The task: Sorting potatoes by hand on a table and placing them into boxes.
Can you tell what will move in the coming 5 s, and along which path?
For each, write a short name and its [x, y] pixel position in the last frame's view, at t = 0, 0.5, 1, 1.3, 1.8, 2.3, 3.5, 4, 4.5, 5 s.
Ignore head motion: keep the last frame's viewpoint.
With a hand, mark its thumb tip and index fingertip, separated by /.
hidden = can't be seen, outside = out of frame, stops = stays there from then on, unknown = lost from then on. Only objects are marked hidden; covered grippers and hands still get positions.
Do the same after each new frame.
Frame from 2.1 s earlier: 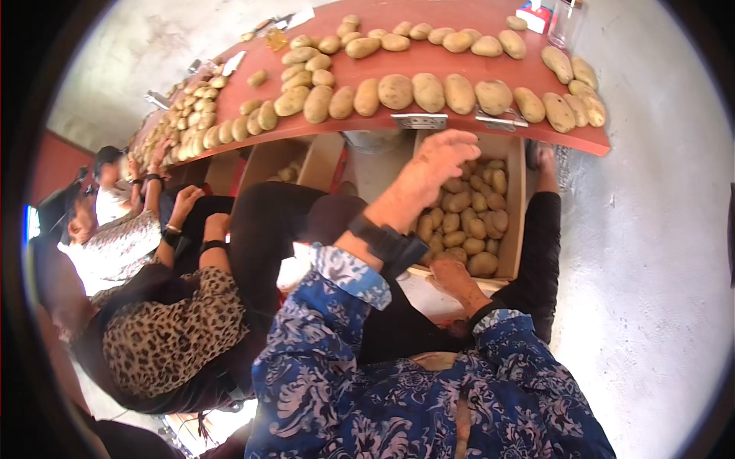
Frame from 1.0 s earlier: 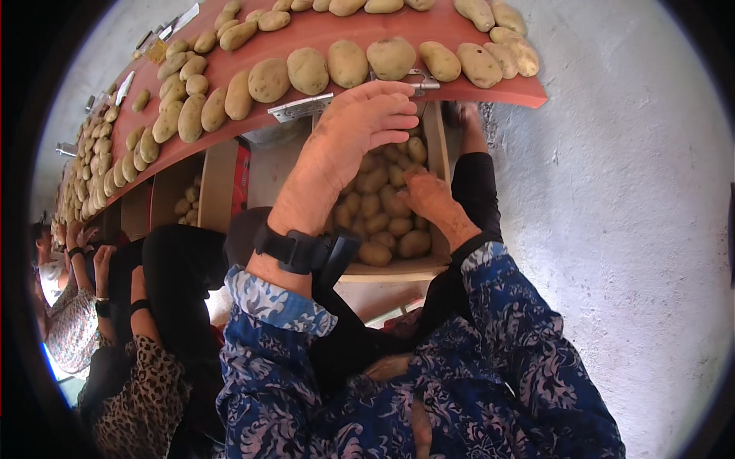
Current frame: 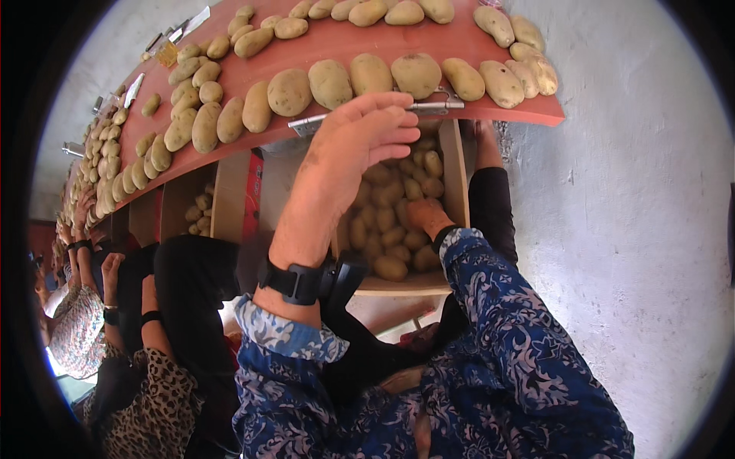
small pinkish potato: hidden hidden hidden [451, 151] [389, 38] stops
small pale potato: hidden hidden [397, 228] [427, 115] [468, 29] stops
oblong tan potato: hidden hidden hidden hidden hidden hidden [404, 133] [416, 20] stops
left hand: [392, 108]/[407, 103] [399, 123]/[412, 114] [386, 121]/[399, 112] [357, 111]/[371, 99] [360, 103]/[377, 96] [345, 100]/[358, 91] [321, 106]/[330, 93] [344, 85]/[355, 74] [363, 82]/[378, 73] [351, 86]/[369, 77]
right hand: [410, 217]/[409, 215] [401, 220]/[401, 220] [400, 241]/[397, 229] [438, 117]/[435, 91] [475, 111]/[465, 96] [410, 196]/[412, 191] [422, 155]/[399, 116] [430, 124]/[421, 112] [462, 197]/[464, 187] [436, 216]/[437, 214]

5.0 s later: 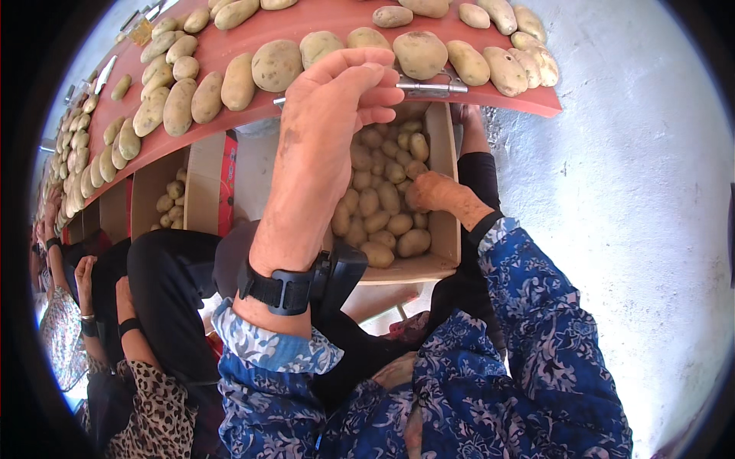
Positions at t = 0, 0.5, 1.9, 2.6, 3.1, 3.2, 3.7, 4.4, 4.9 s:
left hand: [371, 64]/[387, 57] [344, 75]/[362, 65] [342, 102]/[359, 94] [531, 354]/[539, 323] [528, 311]/[521, 326] [496, 295]/[489, 308] [423, 312]/[425, 289] [447, 31]/[447, 31] [374, 34]/[383, 26]
right hand: [424, 199]/[425, 198] [404, 194]/[404, 188] [534, 198]/[528, 163] [622, 294]/[576, 204] [521, 102]/[506, 82] [489, 130]/[477, 113] [422, 200]/[418, 189] [409, 206]/[408, 205] [412, 148]/[421, 129]

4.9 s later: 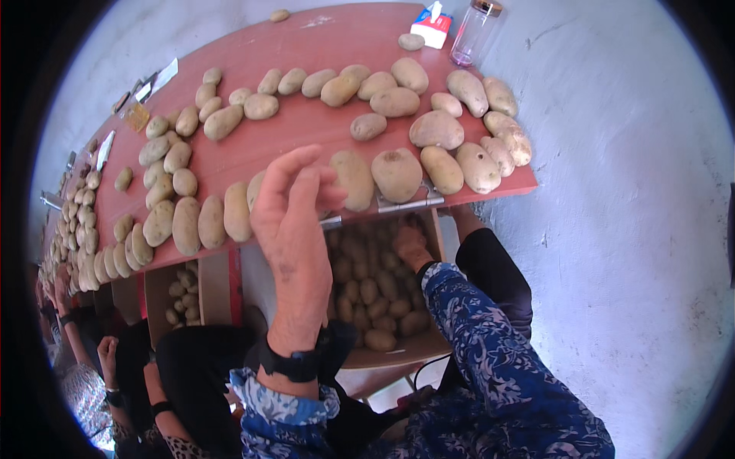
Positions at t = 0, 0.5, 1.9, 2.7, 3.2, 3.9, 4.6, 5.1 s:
long tan potato: hidden hidden hidden hidden hidden hidden [359, 130] [384, 119]
left hand: [311, 169]/[321, 152] [357, 183]/[368, 173] [257, 154]/[263, 136] [246, 150]/[256, 132] [234, 159]/[240, 142] [231, 158]/[237, 143] [219, 165]/[225, 148] [231, 157]/[240, 139]
right hand: [398, 232]/[404, 211] [384, 251]/[385, 237] [469, 130]/[472, 111] [372, 248]/[374, 236] [353, 264]/[352, 261] [352, 290]/[351, 288] [363, 188]/[355, 163] [376, 155]/[385, 128]

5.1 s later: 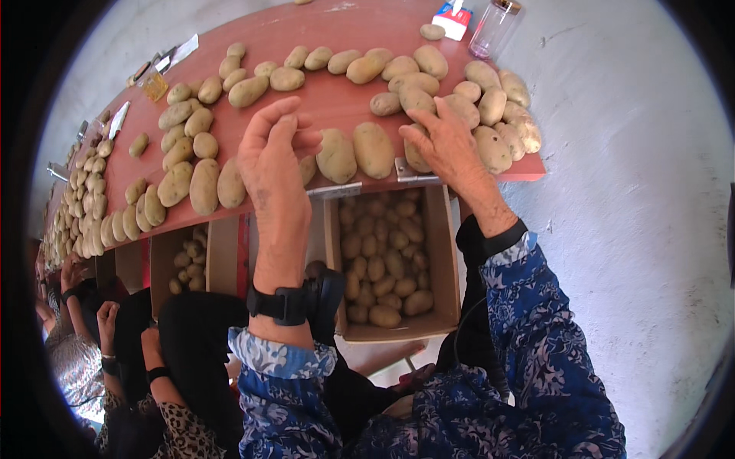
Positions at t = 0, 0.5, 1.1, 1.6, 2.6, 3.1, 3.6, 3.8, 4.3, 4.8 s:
large oblong potato: hidden hidden hidden hidden hidden [391, 265] [454, 153] [475, 100] [471, 55] [463, 69]
right hand: [408, 134]/[416, 111] [393, 188]/[395, 163] [394, 234]/[394, 224] [389, 256]/[389, 253] [381, 275]/[376, 264] [408, 264]/[374, 233] [472, 120]/[433, 116] [481, 87]/[473, 71] [468, 61]/[472, 37] [474, 81]/[461, 59]

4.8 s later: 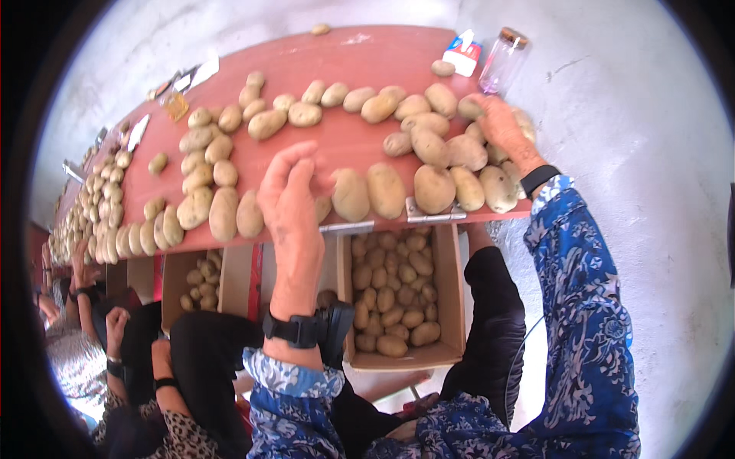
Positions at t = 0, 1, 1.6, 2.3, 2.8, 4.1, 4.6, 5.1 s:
oval pale potato: hidden hidden hidden hidden [383, 302] hidden hidden [300, 151]
left hand: [306, 160]/[313, 145] [310, 152]/[320, 140] [309, 149]/[319, 138] [306, 158]/[314, 145] [299, 159]/[305, 146] [310, 146]/[319, 136] [343, 155]/[350, 141] [352, 172]/[360, 161]
right hand: [482, 119]/[470, 97] [402, 272]/[391, 255] [402, 313]/[397, 297] [391, 327]/[391, 317] [389, 309]/[394, 304] [408, 305]/[409, 301] [433, 295]/[431, 282] [382, 304]/[382, 289]

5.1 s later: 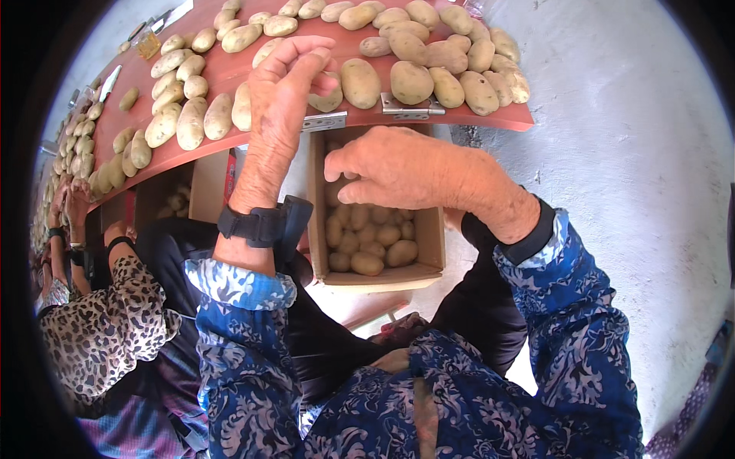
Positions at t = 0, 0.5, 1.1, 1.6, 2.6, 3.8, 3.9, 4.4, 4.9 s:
large tan potato: hidden hidden hidden hidden hidden hidden [391, 220] [309, 96] [305, 49]
left hand: [324, 51]/[333, 44] [374, 126]/[379, 130] [361, 204]/[361, 205] [393, 233]/[388, 227] [390, 240]/[387, 228] [422, 227]/[417, 198] [410, 229]/[404, 196] [327, 122]/[306, 72] [318, 54]/[306, 28]
right hand: [353, 194]/[354, 179] [371, 180]/[372, 170] [378, 170]/[376, 163] [383, 166]/[376, 164] [360, 153]/[355, 150] [362, 167]/[361, 166] [363, 168]/[361, 163] [387, 149]/[384, 152] [389, 151]/[381, 142]

